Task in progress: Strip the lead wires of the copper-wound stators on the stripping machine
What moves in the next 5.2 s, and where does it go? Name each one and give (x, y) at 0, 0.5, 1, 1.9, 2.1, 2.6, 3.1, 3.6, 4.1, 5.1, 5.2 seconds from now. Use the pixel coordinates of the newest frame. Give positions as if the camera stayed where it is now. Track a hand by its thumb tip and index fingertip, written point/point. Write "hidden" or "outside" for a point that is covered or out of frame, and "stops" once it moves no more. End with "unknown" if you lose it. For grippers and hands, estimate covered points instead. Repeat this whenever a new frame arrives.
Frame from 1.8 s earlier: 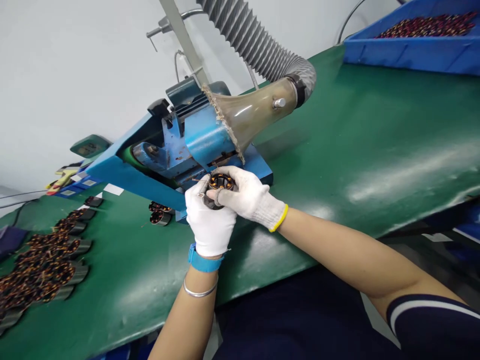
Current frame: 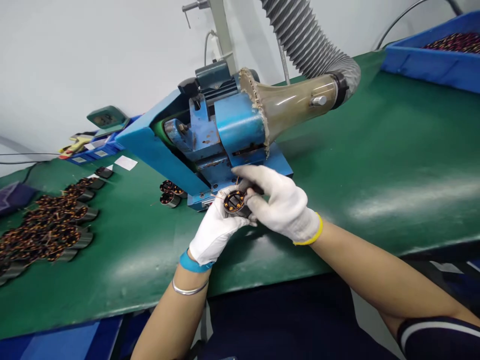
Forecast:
copper-wound stator: (235, 203) (226, 199) (227, 202) (231, 198) (233, 198) (238, 196) (235, 171) (235, 166) (240, 167) (95, 235) (95, 235)
left hand: (252, 218)/(241, 189) (243, 205)/(224, 184) (238, 209)/(226, 187) (243, 205)/(224, 179) (250, 205)/(227, 183) (259, 200)/(233, 185) (253, 175)/(236, 158) (257, 167)/(243, 155) (258, 167)/(241, 155) (158, 242)/(136, 242) (173, 235)/(154, 228)
right hand: (250, 190)/(232, 169) (255, 186)/(245, 154) (243, 206)/(239, 203) (241, 193)/(244, 197) (262, 159)/(262, 165) (259, 161)/(257, 166) (244, 173)/(239, 158) (249, 166)/(245, 155) (252, 166)/(245, 154) (222, 240)/(219, 214) (223, 240)/(219, 217)

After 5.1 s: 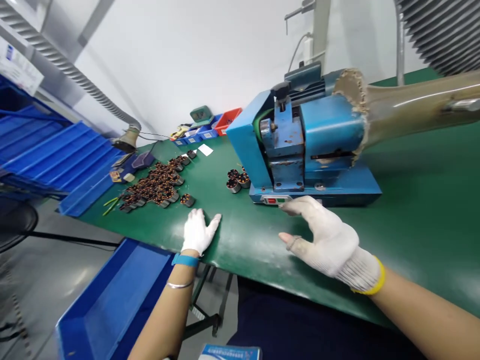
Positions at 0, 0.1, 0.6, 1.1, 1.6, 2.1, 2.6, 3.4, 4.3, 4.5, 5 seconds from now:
copper-wound stator: (233, 186) (233, 186) (222, 186) (311, 202) (340, 171) (344, 164) (327, 192) (302, 197) (307, 203) (317, 192) (340, 173)
left hand: (218, 214)/(203, 209) (230, 212)/(216, 202) (238, 188)/(229, 181) (306, 217)/(297, 194) (332, 186)/(323, 165) (346, 180)/(334, 165) (330, 205)/(314, 178) (312, 222)/(303, 180) (316, 216)/(302, 185) (313, 202)/(303, 176) (323, 175)/(319, 154)
right hand: (281, 231)/(281, 208) (281, 232)/(280, 210) (281, 231)/(277, 215) (292, 212)/(293, 185) (316, 171)/(325, 159) (323, 165)/(332, 156) (302, 198)/(314, 170) (299, 208)/(291, 184) (350, 166)/(345, 170) (297, 200)/(306, 175) (316, 169)/(322, 158)

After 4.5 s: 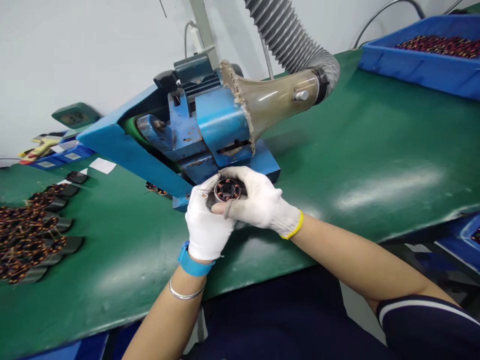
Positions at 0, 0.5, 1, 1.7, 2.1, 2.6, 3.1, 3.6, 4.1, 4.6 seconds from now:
copper-wound stator: (228, 190) (235, 167) (230, 189) (220, 199) (221, 198) (219, 204) (224, 185) (235, 166) (234, 165) (208, 195)
left hand: (234, 198)/(218, 176) (234, 169)/(225, 151) (240, 196)/(219, 175) (244, 207)/(226, 181) (245, 209)/(228, 185) (237, 201)/(216, 185) (232, 191)/(214, 165) (243, 182)/(230, 149) (244, 178)/(228, 150) (215, 199)/(209, 178)
right hand: (215, 203)/(221, 174) (221, 167)/(226, 154) (215, 208)/(222, 174) (233, 190)/(222, 190) (237, 185)/(225, 175) (246, 159)/(248, 165) (218, 185)/(214, 167) (236, 160)/(231, 153) (240, 162)/(233, 152) (211, 222)/(212, 181)

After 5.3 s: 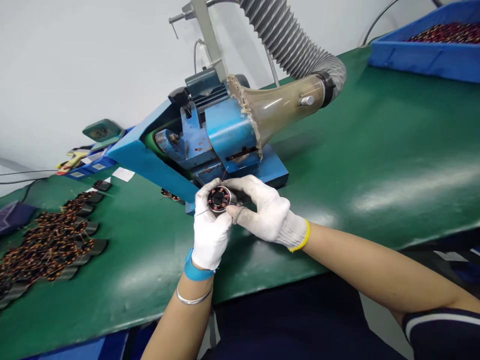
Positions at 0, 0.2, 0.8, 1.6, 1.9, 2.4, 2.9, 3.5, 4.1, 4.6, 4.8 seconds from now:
copper-wound stator: (221, 199) (231, 186) (238, 182) (218, 195) (224, 199) (223, 190) (235, 170) (235, 169) (236, 193) (252, 202) (244, 204)
left hand: (237, 204)/(218, 182) (246, 194)/(227, 170) (254, 193)/(234, 167) (240, 198)/(215, 180) (242, 202)/(221, 184) (241, 189)/(217, 179) (241, 178)/(229, 160) (241, 176)/(231, 160) (248, 190)/(228, 178) (253, 202)/(241, 189) (247, 206)/(231, 192)
right hand: (227, 210)/(222, 183) (224, 198)/(226, 169) (233, 192)/(233, 167) (254, 166)/(249, 161) (238, 184)/(234, 188) (220, 208)/(225, 175) (234, 174)/(236, 159) (234, 171)/(237, 158) (242, 179)/(236, 186) (252, 192)/(250, 199) (237, 202)/(228, 190)

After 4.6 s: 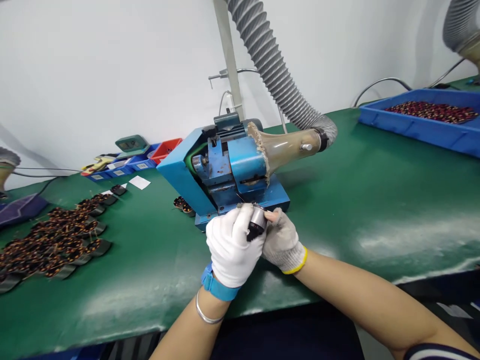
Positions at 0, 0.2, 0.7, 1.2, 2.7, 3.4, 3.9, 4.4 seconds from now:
copper-wound stator: (256, 222) (248, 223) (111, 247) stops
copper-wound stator: hidden hidden (174, 207) (172, 210) (268, 193) (272, 190) (261, 206) (241, 209)
left hand: (259, 219)/(252, 207) (253, 223)/(242, 209) (157, 261)/(130, 269) (188, 212)/(168, 193) (253, 198)/(240, 180) (260, 199)/(247, 182) (266, 219)/(243, 197) (242, 218)/(245, 206)
right hand: (260, 210)/(257, 216) (247, 218)/(239, 208) (225, 277)/(218, 248) (231, 279)/(223, 257) (249, 189)/(242, 187) (252, 193)/(249, 187) (239, 221)/(242, 197) (232, 240)/(234, 199)

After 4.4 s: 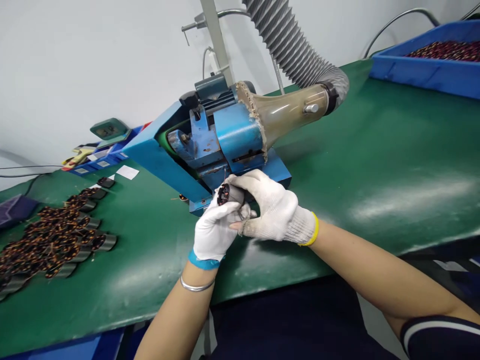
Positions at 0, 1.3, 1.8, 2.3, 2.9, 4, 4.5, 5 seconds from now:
copper-wound stator: (230, 196) (238, 199) (237, 197) (234, 196) (251, 203) (261, 183) (275, 175) (265, 177)
left hand: (239, 202)/(240, 189) (229, 213)/(233, 183) (244, 207)/(233, 174) (243, 199)/(217, 180) (249, 200)/(227, 188) (255, 187)/(235, 174) (254, 181)/(239, 169) (261, 180)/(242, 168)
right hand: (230, 227)/(228, 181) (236, 213)/(225, 186) (240, 206)/(229, 183) (228, 207)/(230, 205) (263, 166)/(260, 170) (237, 180)/(235, 167) (240, 173)/(239, 163) (245, 172)/(245, 163)

